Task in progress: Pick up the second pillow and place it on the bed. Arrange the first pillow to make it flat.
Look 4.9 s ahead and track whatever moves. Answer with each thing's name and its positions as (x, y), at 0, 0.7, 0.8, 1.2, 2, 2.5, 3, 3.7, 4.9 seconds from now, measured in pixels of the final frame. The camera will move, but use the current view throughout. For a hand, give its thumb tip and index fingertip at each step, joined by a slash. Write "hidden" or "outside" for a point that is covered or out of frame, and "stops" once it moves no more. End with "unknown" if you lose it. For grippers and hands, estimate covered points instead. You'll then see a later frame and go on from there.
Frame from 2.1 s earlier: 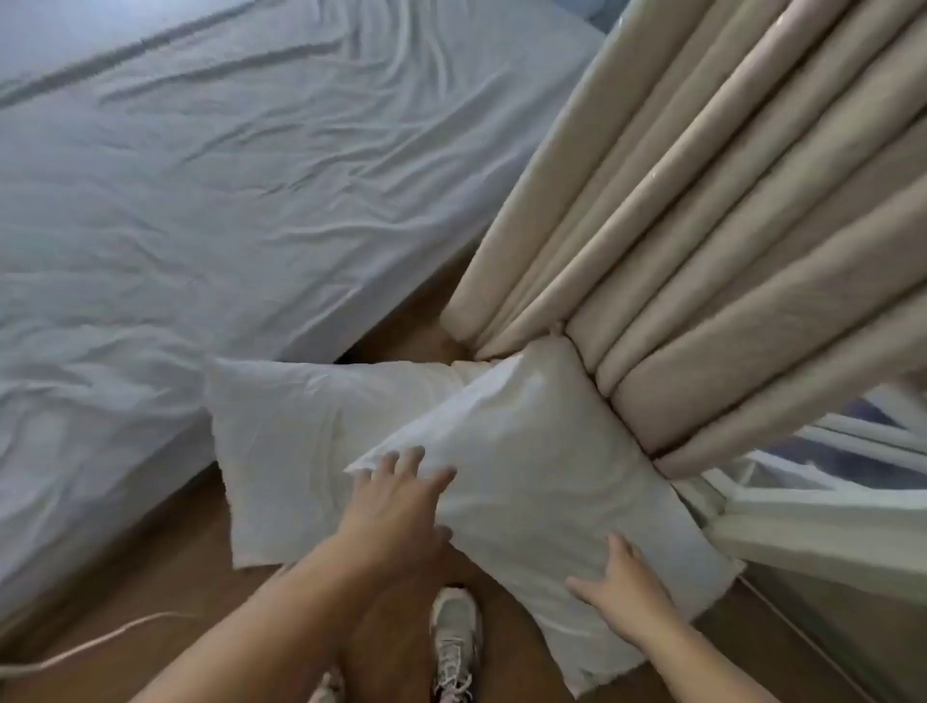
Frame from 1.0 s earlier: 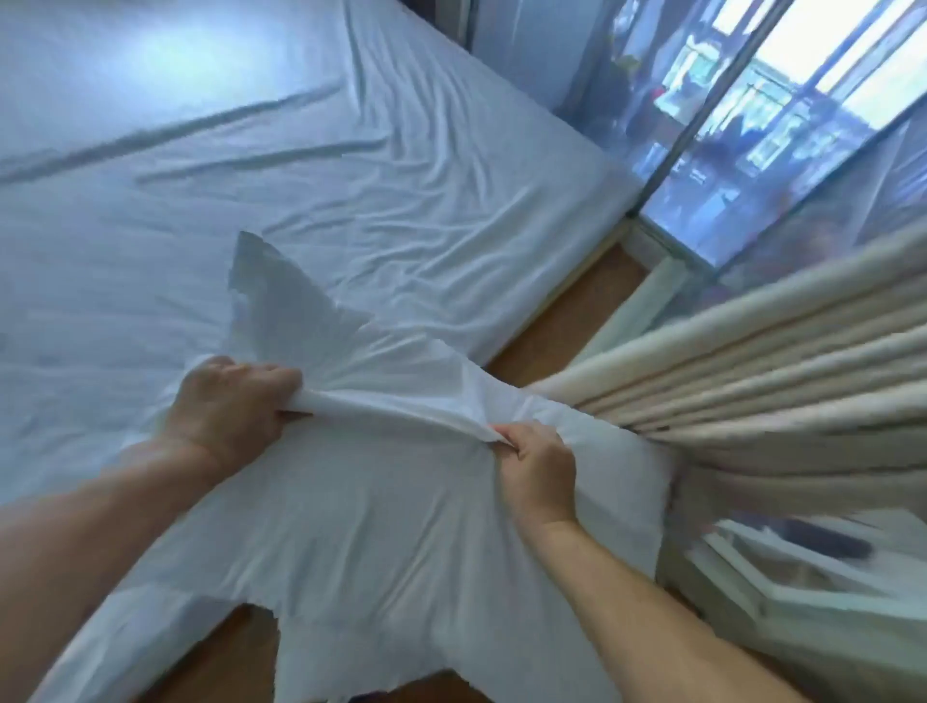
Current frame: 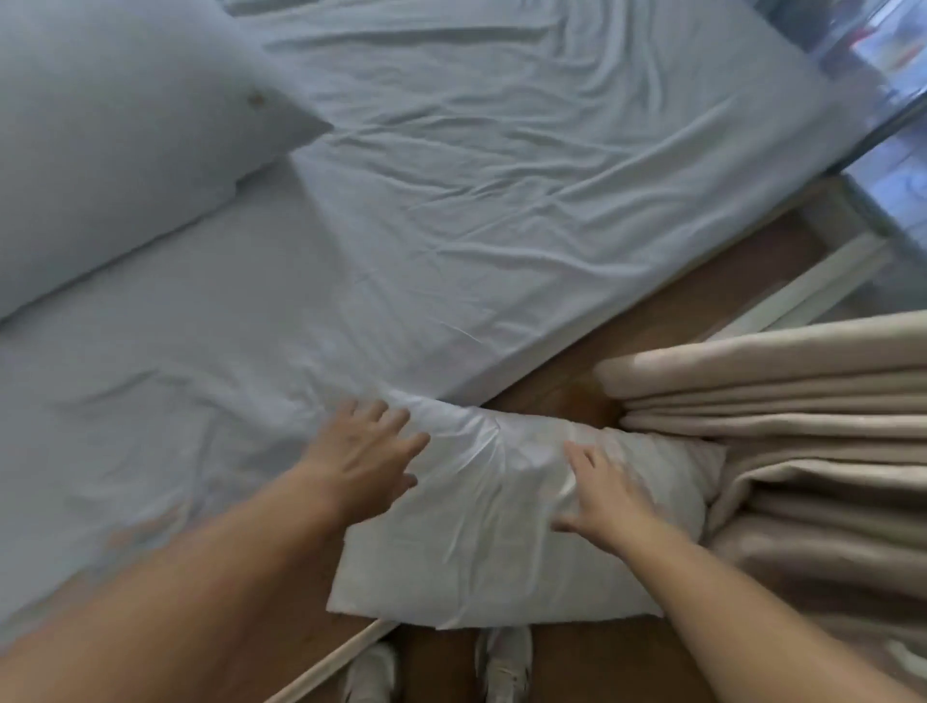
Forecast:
white pillow: (109, 138) (109, 138) (109, 138) (109, 138) (109, 138) outside (98, 182) outside outside
white pillow: (514, 522) (507, 527) (479, 487) outside (308, 16) stops
left hand: (422, 478)/(426, 428) (469, 486)/(476, 470) (432, 429)/(441, 405) outside outside outside (38, 124)/(22, 121) outside outside
right hand: (545, 520)/(570, 439) (573, 517)/(570, 508) (562, 461)/(558, 448) outside outside outside (66, 97)/(75, 97) outside outside

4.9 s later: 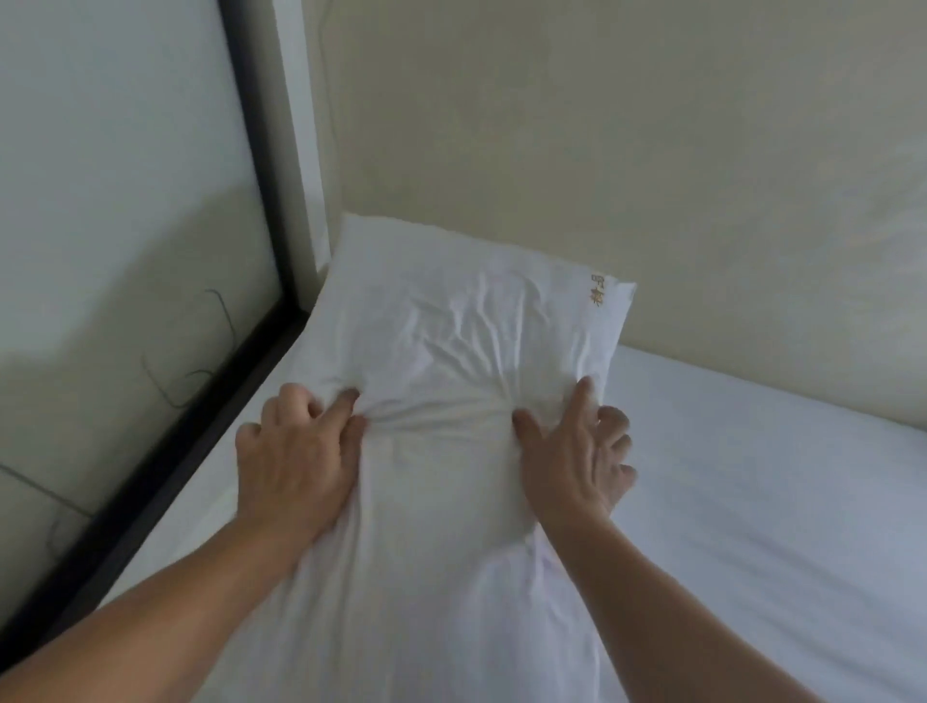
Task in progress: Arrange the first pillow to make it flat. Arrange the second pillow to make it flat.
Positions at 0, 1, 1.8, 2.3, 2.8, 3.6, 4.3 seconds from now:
white pillow: (442, 478) (418, 489) (386, 567) (377, 561) (379, 546) stops
left hand: (364, 410)/(352, 385) (335, 522)/(317, 459) (275, 681)/(275, 567) (244, 640)/(233, 534) outside outside unknown
right hand: (523, 404)/(584, 375) (478, 547)/(528, 506) outside/(542, 692) outside outside unknown

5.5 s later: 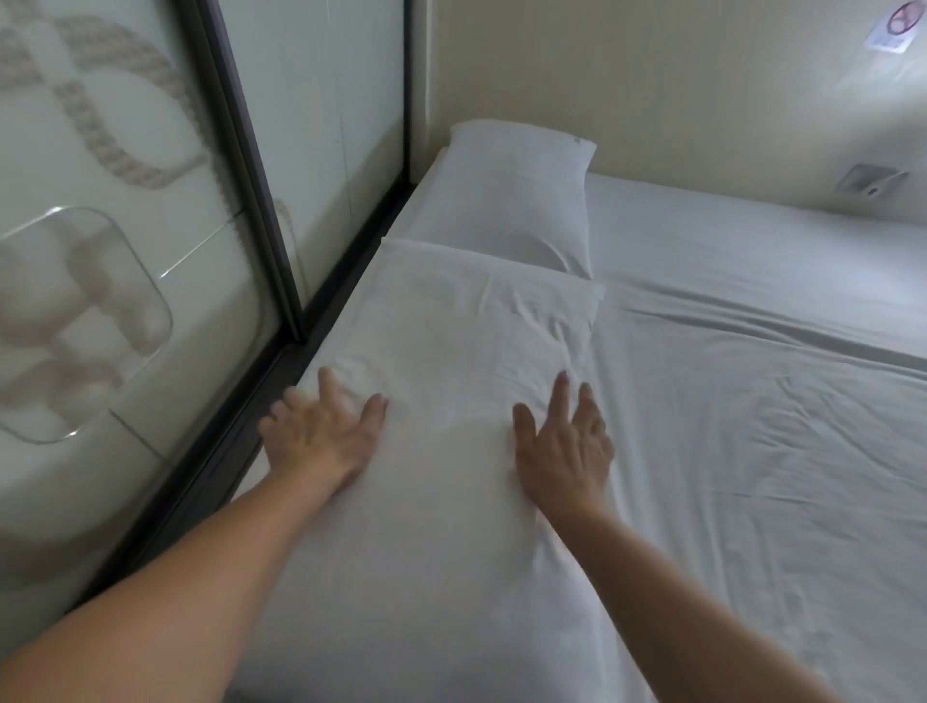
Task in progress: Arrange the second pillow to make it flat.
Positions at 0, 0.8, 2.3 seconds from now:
white pillow: (442, 457) (430, 405) (432, 468)
left hand: (380, 390)/(324, 372) (352, 430)/(302, 434) (339, 543)/(294, 500)
right hand: (522, 405)/(565, 376) (460, 431)/(487, 389) (569, 527)/(605, 489)

